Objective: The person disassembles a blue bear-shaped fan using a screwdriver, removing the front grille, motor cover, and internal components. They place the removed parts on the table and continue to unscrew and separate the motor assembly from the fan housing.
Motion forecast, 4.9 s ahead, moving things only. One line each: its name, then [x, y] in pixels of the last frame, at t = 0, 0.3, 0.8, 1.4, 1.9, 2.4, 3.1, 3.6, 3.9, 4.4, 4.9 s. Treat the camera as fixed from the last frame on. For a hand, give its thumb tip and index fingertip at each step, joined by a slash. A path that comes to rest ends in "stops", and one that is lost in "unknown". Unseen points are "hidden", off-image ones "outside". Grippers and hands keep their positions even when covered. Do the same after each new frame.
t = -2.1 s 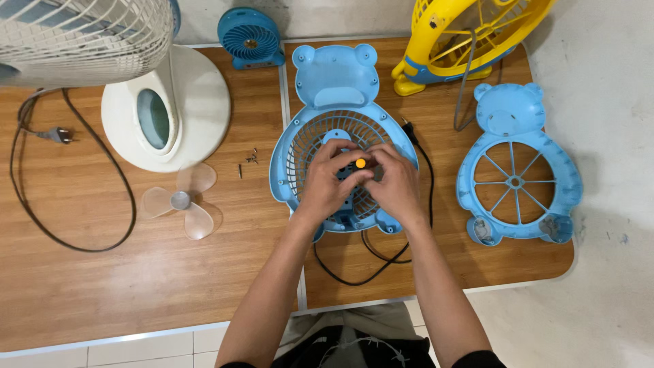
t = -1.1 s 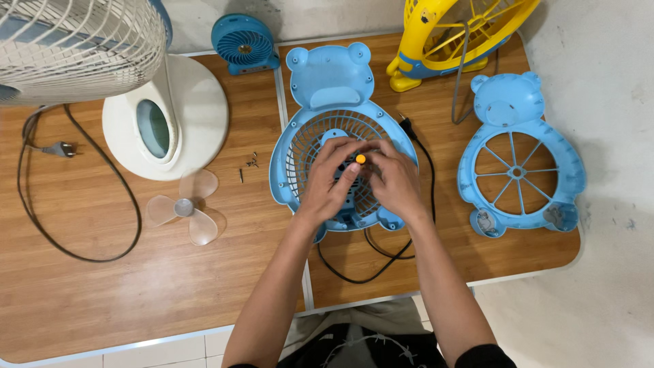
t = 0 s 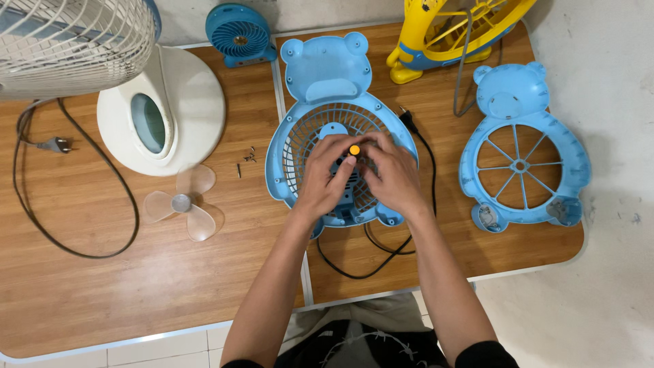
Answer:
black screwdriver with orange cap: [355, 151] [354, 157] [356, 153] [357, 152] [351, 158] [353, 149] [330, 148] [325, 168] stops
left hand: [353, 159]/[360, 138] [365, 165]/[349, 149] [354, 164]/[361, 140] [356, 165]/[357, 136] [368, 168]/[345, 151] [355, 158]/[354, 139] [337, 155]/[331, 140] [325, 194]/[316, 161] [324, 193]/[315, 166] [325, 193]/[318, 164] [322, 196]/[320, 159]
right hand: [359, 168]/[357, 151] [358, 174]/[360, 151] [363, 169]/[356, 150] [361, 169]/[359, 151] [359, 172]/[360, 155] [357, 163]/[358, 149] [364, 183]/[353, 152] [360, 188]/[352, 147] [361, 190]/[353, 148] stops

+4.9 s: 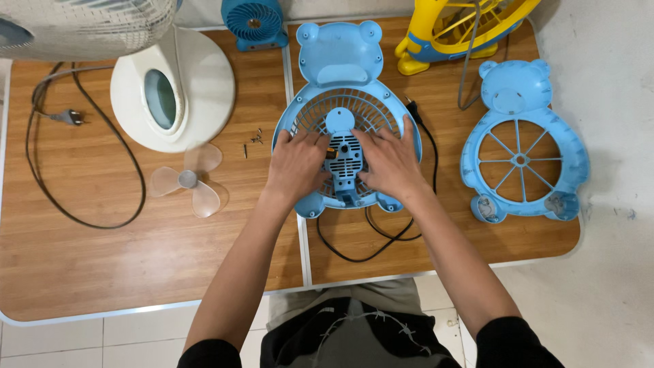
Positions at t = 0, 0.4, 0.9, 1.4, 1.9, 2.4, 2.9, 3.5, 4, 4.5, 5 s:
black screwdriver with orange cap: [330, 152] [334, 140] [345, 166] [351, 173] [344, 164] [345, 168] [346, 170] [345, 170] [353, 162] [353, 168] [351, 168]
left hand: [325, 177]/[325, 139] [337, 151]/[343, 128] [349, 176]/[352, 154] [349, 182]/[361, 165] [342, 175]/[351, 150] [341, 178]/[351, 155] [344, 174]/[352, 156] [356, 178]/[334, 169] [350, 173]/[347, 155] [350, 176]/[357, 160] [353, 179]/[346, 163]
right hand: [362, 177]/[358, 129] [366, 174]/[359, 131] [377, 170]/[359, 151] [370, 166]/[356, 150] [368, 166]/[362, 157] [352, 176]/[351, 162] [352, 177]/[351, 163] [351, 177]/[346, 164] [354, 175]/[353, 160] [354, 179]/[355, 164] [355, 180]/[354, 166]

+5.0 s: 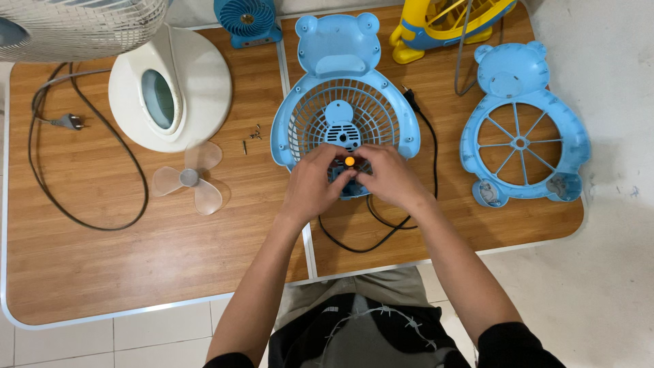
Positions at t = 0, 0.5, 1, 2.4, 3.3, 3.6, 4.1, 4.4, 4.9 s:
black screwdriver with orange cap: [349, 163] [327, 120] [328, 143] [328, 147] [334, 138] [342, 162] [349, 168] [350, 168] [339, 163]
left hand: [352, 173]/[344, 157] [330, 137]/[328, 113] [327, 172]/[321, 136] [325, 172]/[317, 143] [339, 151]/[336, 128] [351, 174]/[346, 153] [348, 179]/[354, 162] [349, 179]/[351, 164] [343, 176]/[341, 158]
right hand: [355, 174]/[352, 160] [365, 171]/[359, 124] [362, 169]/[358, 126] [360, 171]/[355, 129] [359, 170]/[356, 125] [361, 171]/[357, 127] [359, 161]/[350, 126] [355, 172]/[357, 162] [347, 163]/[346, 154]

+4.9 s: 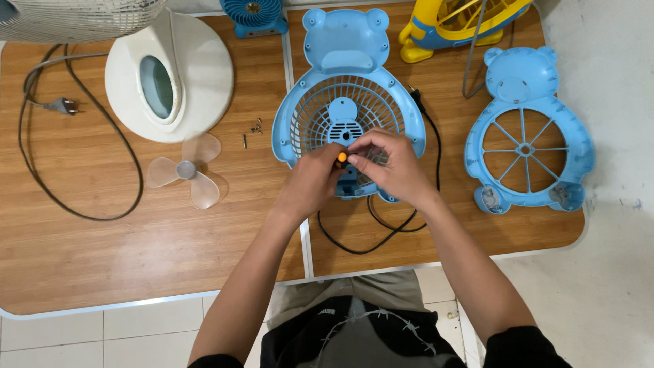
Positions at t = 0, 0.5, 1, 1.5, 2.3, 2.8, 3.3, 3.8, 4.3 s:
right hand: [350, 159]/[350, 150] [343, 170]/[341, 158] [348, 169]/[337, 159] [342, 167]/[347, 157] [339, 169]/[347, 158] [351, 169]/[338, 165] [342, 178]/[342, 167] [357, 166]/[349, 147] [348, 169]/[336, 111]

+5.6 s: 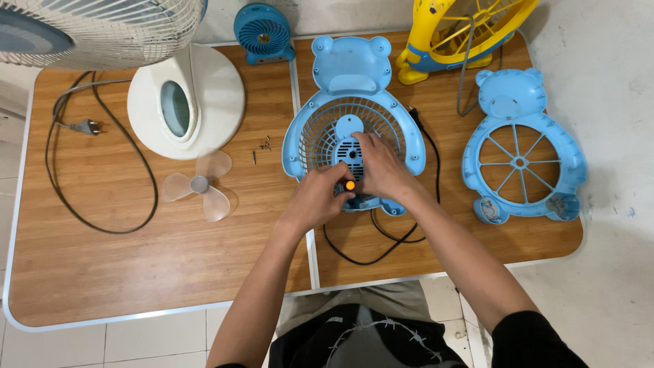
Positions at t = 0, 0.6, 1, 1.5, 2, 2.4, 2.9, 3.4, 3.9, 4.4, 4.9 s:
black screwdriver with orange cap: [348, 185] [348, 187] [346, 189] [346, 190] [347, 189] [350, 189] [364, 189] [360, 195] [357, 190] [338, 181] [341, 185]
left hand: [351, 197]/[348, 180] [350, 196]/[349, 182] [351, 198]/[346, 183] [355, 197]/[338, 185] [361, 196]/[344, 183] [359, 198]/[348, 186] [361, 196]/[366, 183] [364, 205]/[361, 188] [358, 198]/[365, 182] [342, 187]/[343, 165] [342, 192]/[346, 175]
right hand: [349, 192]/[356, 133] [362, 183]/[351, 135] [364, 176]/[351, 137] [349, 189]/[346, 131] [363, 185]/[349, 131] [359, 187]/[348, 131] [360, 186]/[350, 134] [358, 188]/[354, 135] [357, 185]/[349, 135] [361, 191]/[350, 135] [363, 193]/[350, 137]

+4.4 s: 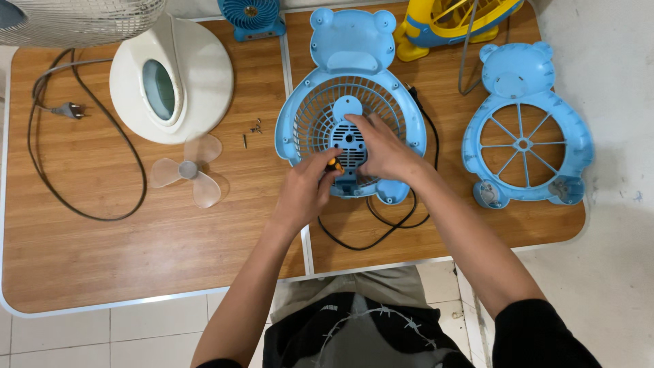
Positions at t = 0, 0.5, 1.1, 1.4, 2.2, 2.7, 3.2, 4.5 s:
black screwdriver with orange cap: [334, 165] [338, 169] [320, 165] [328, 170] [346, 168] [356, 167] stops
left hand: [338, 171]/[340, 148] [338, 177]/[342, 159] [327, 171]/[324, 151] [334, 175]/[331, 156] [340, 181]/[365, 164] [361, 179]/[358, 161] [355, 180]/[349, 163] [346, 183]/[362, 160]
right hand: [358, 175]/[347, 115] [360, 177]/[347, 118] [357, 180]/[342, 121] [354, 178]/[339, 118] [357, 164]/[342, 113] [369, 144]/[360, 114] [354, 177]/[360, 168] [357, 175]/[361, 167]

